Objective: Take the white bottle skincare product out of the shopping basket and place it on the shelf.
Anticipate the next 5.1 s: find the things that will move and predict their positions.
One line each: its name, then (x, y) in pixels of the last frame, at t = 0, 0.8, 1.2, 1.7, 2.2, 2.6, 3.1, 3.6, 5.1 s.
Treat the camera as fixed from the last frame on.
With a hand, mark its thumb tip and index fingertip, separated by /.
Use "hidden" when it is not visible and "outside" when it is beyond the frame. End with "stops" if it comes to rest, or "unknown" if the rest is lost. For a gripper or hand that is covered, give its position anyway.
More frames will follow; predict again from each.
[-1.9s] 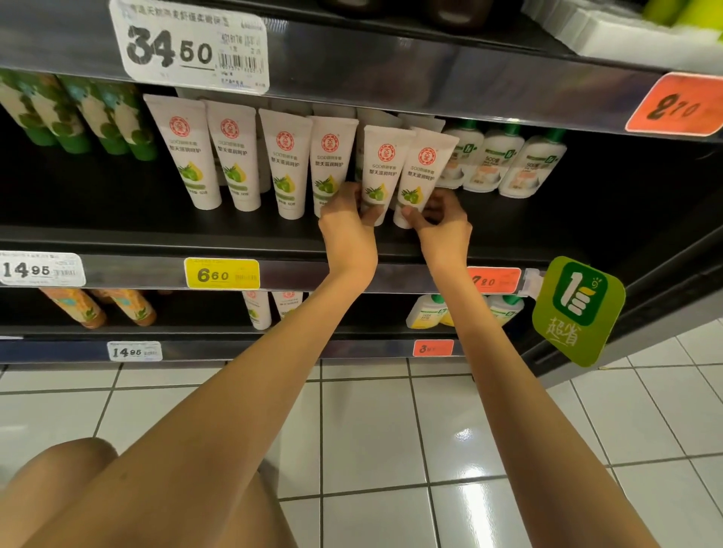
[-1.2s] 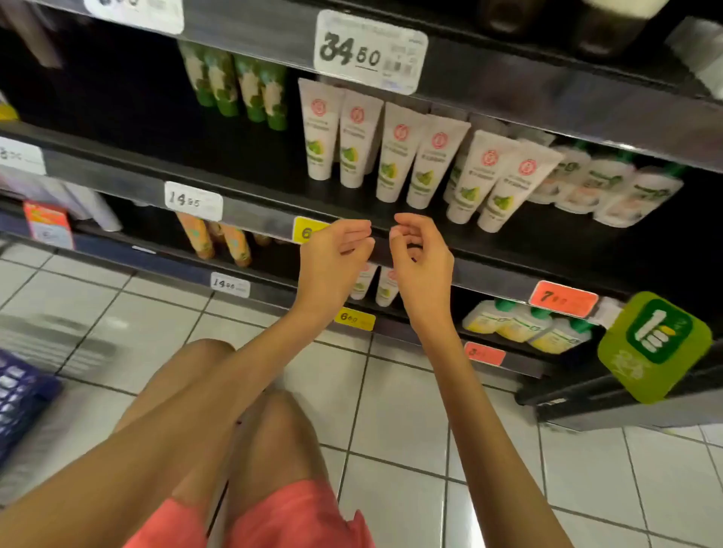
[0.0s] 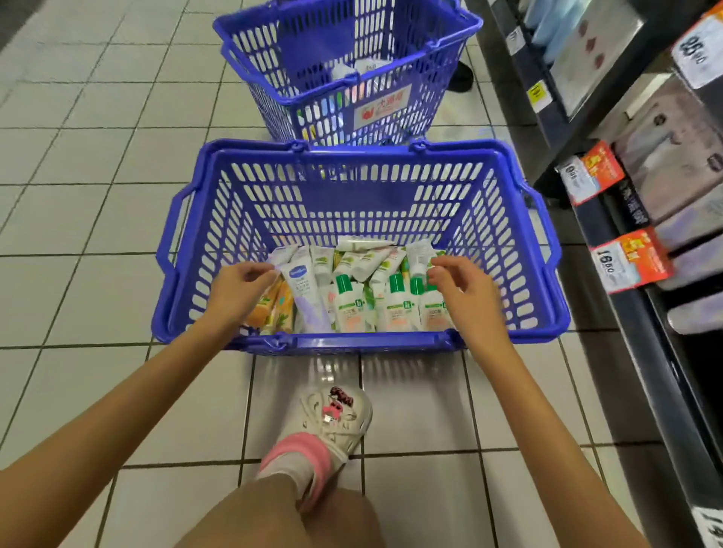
white bottle with green cap: (350, 307) (350, 307) (348, 284) (463, 328) hidden hidden hidden hidden hidden
white bottle with green cap: (398, 307) (398, 307) (391, 308) (579, 345) hidden hidden hidden hidden hidden
left hand: (275, 271)/(274, 266) (373, 310)/(347, 299) (356, 292)/(344, 281) (470, 347)/(472, 299) unknown
right hand: (434, 267)/(428, 258) (407, 281)/(408, 279) (383, 311)/(395, 289) (618, 295)/(582, 288) unknown

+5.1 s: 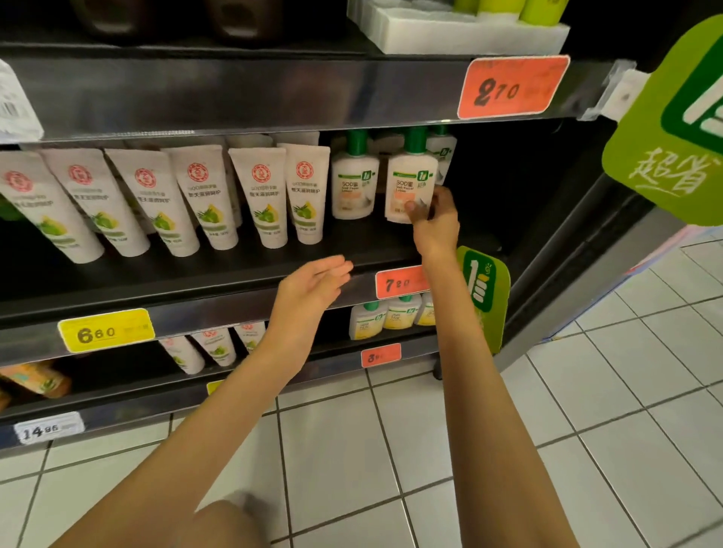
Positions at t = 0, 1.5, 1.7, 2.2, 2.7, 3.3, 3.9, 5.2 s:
white bottle with green cap: hidden hidden hidden outside outside outside outside (299, 287)
white bottle with green cap: hidden hidden hidden hidden outside outside outside (449, 190)
left hand: (342, 273)/(353, 255) outside unknown
right hand: (410, 203)/(423, 191) (53, 402)/(50, 372) outside outside outside outside outside (444, 192)/(459, 187)

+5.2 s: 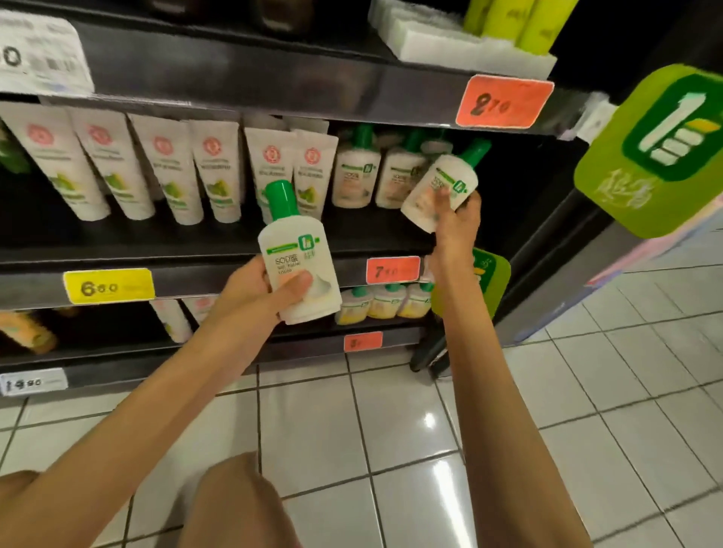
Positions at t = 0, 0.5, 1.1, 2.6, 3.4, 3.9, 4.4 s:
white bottle with green cap: (298, 262) (320, 266) (325, 269) (384, 205) (360, 186) stops
left hand: (311, 275)/(309, 251) (334, 286)/(332, 256) (339, 287)/(338, 253) (347, 246)/(342, 220) (265, 280)/(271, 262) (238, 262)/(242, 245) (199, 267)/(205, 252)
right hand: (437, 191)/(452, 188) (439, 199)/(454, 189) (442, 206)/(456, 184) (391, 214)/(384, 207) (361, 208)/(368, 187) (292, 224)/(296, 214) (281, 207)/(290, 205)

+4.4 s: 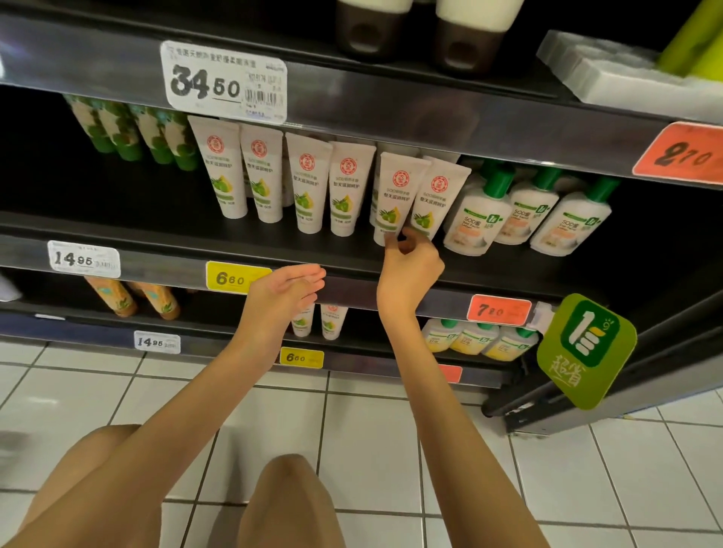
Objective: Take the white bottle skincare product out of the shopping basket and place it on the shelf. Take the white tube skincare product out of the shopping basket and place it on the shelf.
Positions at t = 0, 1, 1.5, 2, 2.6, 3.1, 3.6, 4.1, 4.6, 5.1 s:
left hand: (314, 277)/(321, 263) (314, 274)/(322, 261) (314, 274)/(323, 260) (306, 277)/(317, 265) outside unknown
right hand: (395, 229)/(402, 228) (418, 238)/(432, 235) (422, 236)/(432, 232) (411, 236)/(423, 229) outside outside outside outside outside outside

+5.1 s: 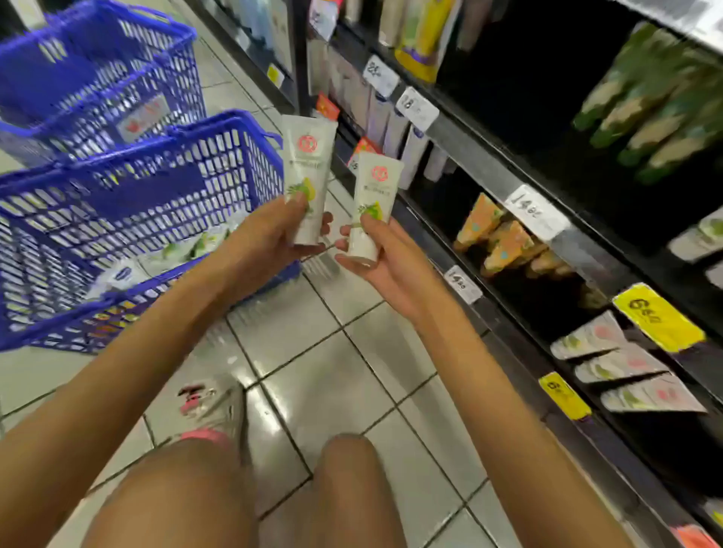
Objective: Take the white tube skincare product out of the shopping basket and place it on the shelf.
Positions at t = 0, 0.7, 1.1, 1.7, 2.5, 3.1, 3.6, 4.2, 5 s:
white tube with red logo and green leaf: (305, 177) outside outside outside outside outside outside outside outside
white tube with red logo and green leaf: (373, 206) outside outside outside outside outside stops
left hand: (306, 206)/(321, 210) outside outside outside outside outside outside outside outside
right hand: (358, 217)/(353, 210) outside outside outside outside outside outside outside outside

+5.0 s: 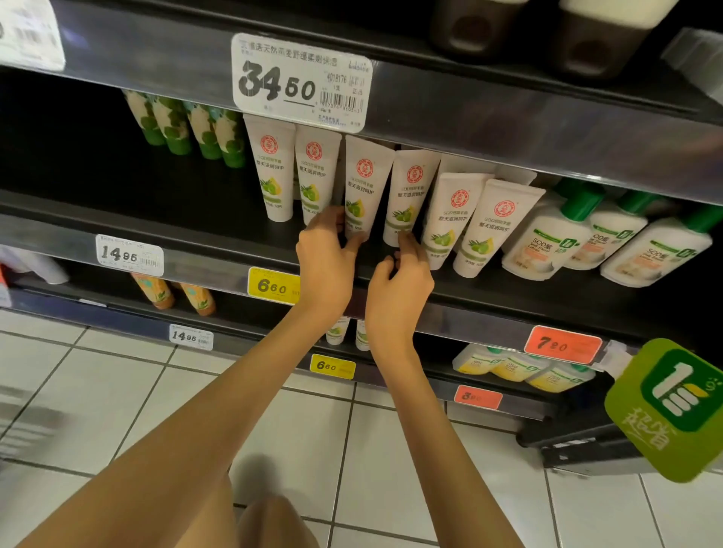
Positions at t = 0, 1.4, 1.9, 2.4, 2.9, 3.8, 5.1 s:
white tube with red logo and green leaf: (364, 188) hidden hidden hidden hidden (387, 160) (387, 160)
white tube with red logo and green leaf: (409, 195) hidden hidden hidden hidden (434, 163) (434, 163)
white tube with red logo and green leaf: hidden hidden hidden outside outside outside (357, 210)
white tube with red logo and green leaf: hidden hidden hidden outside outside outside (400, 222)
left hand: (359, 226)/(348, 212) outside outside outside outside outside (349, 251)/(342, 215)
right hand: (393, 258)/(405, 229) outside outside outside outside outside (377, 256)/(401, 241)

